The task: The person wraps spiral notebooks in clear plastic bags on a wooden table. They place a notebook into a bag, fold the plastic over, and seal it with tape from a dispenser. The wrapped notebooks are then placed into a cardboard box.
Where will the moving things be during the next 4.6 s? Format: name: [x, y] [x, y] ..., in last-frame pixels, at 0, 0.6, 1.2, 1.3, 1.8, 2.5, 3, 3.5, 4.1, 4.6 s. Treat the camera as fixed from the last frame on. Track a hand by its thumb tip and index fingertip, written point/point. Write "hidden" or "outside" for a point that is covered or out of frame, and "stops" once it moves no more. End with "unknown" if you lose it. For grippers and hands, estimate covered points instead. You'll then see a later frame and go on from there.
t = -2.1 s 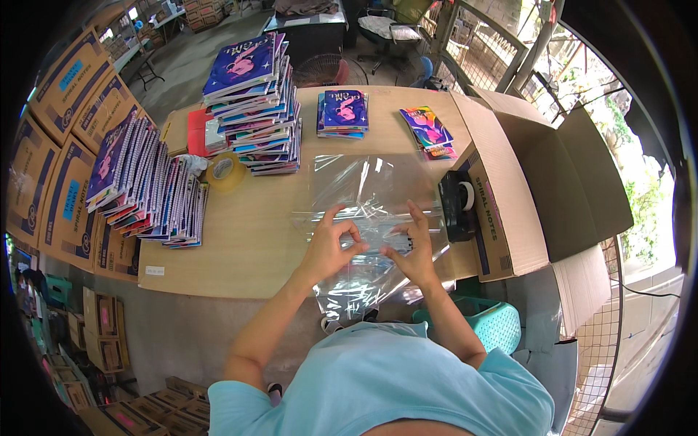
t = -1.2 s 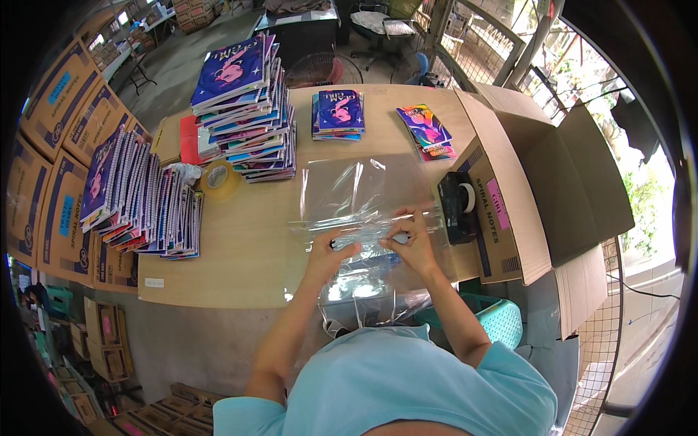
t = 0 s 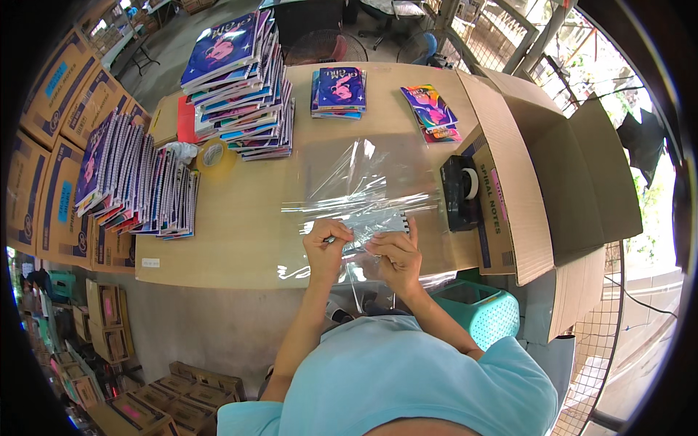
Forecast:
plastic-wrapped bundle of purple spiral notebooks: [368, 229] [374, 229] [374, 228] [377, 227] [375, 228] [369, 259] [478, 260] [576, 190] [519, 164] hidden
left hand: [348, 238]/[346, 236] [359, 250]/[362, 211] [360, 248]/[360, 210] [360, 248]/[361, 210] [360, 248]/[363, 209] [373, 302]/[378, 270] [362, 253]/[361, 225] [349, 271]/[346, 230] [376, 286]/[354, 240] [365, 293]/[361, 264]
right hand: [377, 252]/[369, 249] [400, 255]/[396, 238] [477, 207]/[477, 212] [476, 221]/[475, 226] [424, 246]/[420, 251] [392, 251]/[384, 250] [491, 325]/[554, 258] [583, 198]/[596, 173] [522, 170]/[524, 145] [449, 319]/[440, 306]

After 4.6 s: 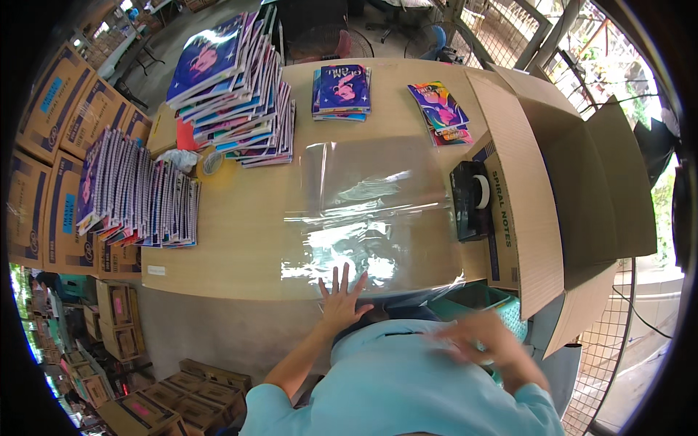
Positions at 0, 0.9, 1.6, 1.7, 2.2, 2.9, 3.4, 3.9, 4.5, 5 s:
small stack of Glam Girl spiral notebooks: [340, 90] [340, 90] [340, 90] [340, 90] [340, 90] [346, 97] [351, 117] [362, 275] [377, 216] [383, 226]
left hand: [368, 303]/[364, 275] [328, 215]/[320, 190] [357, 302]/[345, 266] [354, 304]/[347, 269] [319, 301]/[333, 278] [337, 96]/[312, 107] [331, 126]/[338, 133] [329, 244]/[339, 253] [364, 248]/[334, 197] [363, 242]/[342, 198]
right hand: [447, 347]/[439, 333] [397, 282]/[393, 249] [397, 258]/[385, 227] [405, 257]/[395, 225] [452, 290]/[449, 259] [369, 98]/[376, 112] [382, 150]/[395, 111] [396, 286]/[396, 238] [391, 241]/[408, 195] [405, 242]/[410, 200]

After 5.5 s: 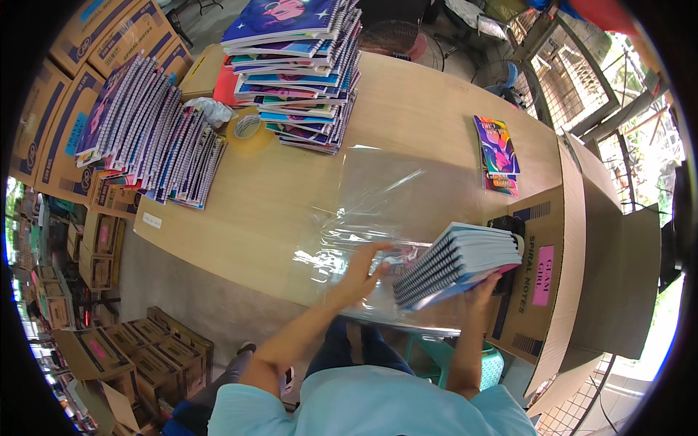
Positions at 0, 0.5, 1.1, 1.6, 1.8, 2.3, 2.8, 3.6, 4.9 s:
small stack of Glam Girl spiral notebooks: [458, 265] [417, 257] [404, 247] [401, 245] [401, 245] [400, 252] stops
clear plastic wrapping sheet: [382, 251] [381, 239] [387, 245] [383, 254] [385, 256] [395, 265] [402, 247] [395, 239] [395, 234]
left hand: [397, 269]/[398, 250] [341, 187]/[336, 167] [344, 296]/[340, 272] [353, 319]/[355, 306] [352, 311]/[355, 306] [360, 289]/[361, 275] [384, 300]/[395, 282] [398, 301]/[409, 269] [403, 298]/[408, 269]
right hand: [484, 272]/[481, 254] [424, 239]/[431, 222] [392, 230]/[399, 219] [380, 229]/[392, 215] [381, 230]/[399, 208] [415, 305]/[419, 293] [469, 253]/[473, 250] [397, 192]/[406, 210] [415, 187]/[409, 183]

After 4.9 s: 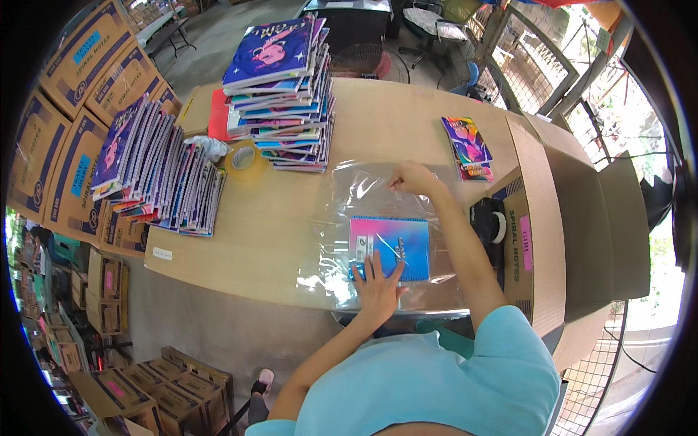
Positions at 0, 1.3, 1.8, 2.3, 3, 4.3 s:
clear plastic wrapping sheet: [387, 234] [390, 244] stops
left hand: [404, 289]/[403, 261] [395, 267]/[387, 242] [362, 279]/[374, 246] [339, 245]/[348, 230] [400, 276]/[407, 257] [404, 282]/[405, 257]
right hand: [397, 189]/[391, 187] [390, 256]/[389, 252] [386, 276]/[394, 246] [385, 283]/[396, 247] [424, 287]/[434, 265] [460, 264]/[457, 264]

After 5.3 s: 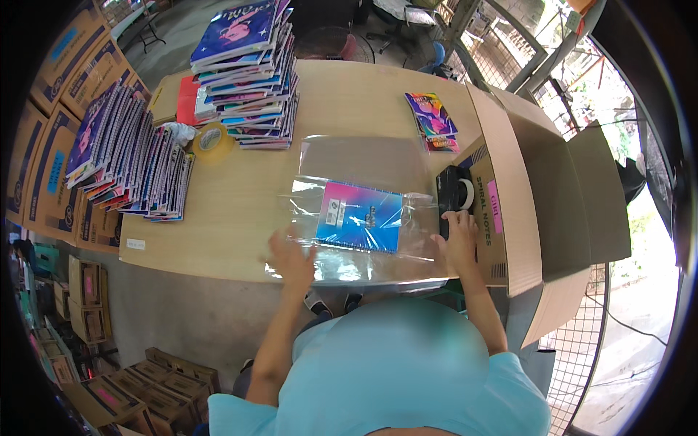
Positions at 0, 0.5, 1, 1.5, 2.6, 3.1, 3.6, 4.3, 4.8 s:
left hand: [322, 248]/[300, 227] [355, 245]/[330, 230] [358, 244]/[312, 221] [357, 258]/[359, 234] [328, 275]/[376, 240] [348, 270]/[374, 226] [337, 273]/[365, 233] stops
right hand: [431, 232]/[439, 214] [346, 209]/[358, 175] [388, 243]/[421, 198] [424, 228]/[436, 210] [379, 225]/[378, 218] [366, 222]/[365, 156] [444, 191]/[452, 188] [463, 233]/[461, 235] [368, 214]/[385, 157]

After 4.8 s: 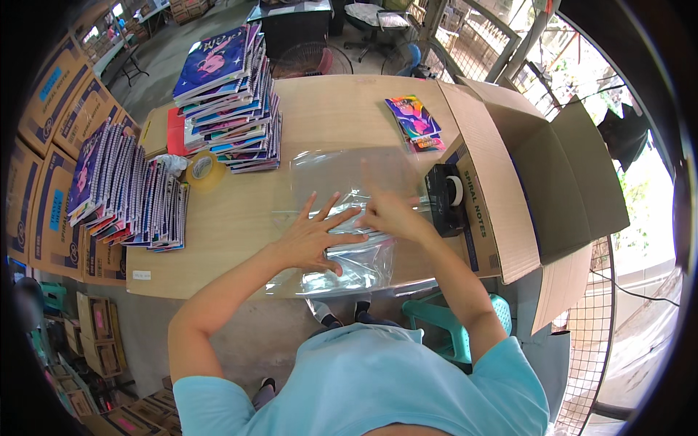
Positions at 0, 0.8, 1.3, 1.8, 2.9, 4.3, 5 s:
left hand: [339, 281]/[364, 241] [318, 181]/[282, 138] [355, 235]/[343, 233] [348, 232]/[351, 227] [355, 244]/[358, 211] [376, 230]/[360, 190] [307, 254]/[317, 224]
right hand: [360, 223]/[370, 166] [404, 224]/[411, 194] [381, 227]/[387, 219] [382, 224]/[377, 205] [464, 218]/[467, 220] [351, 271]/[351, 275] [387, 260]/[400, 205]

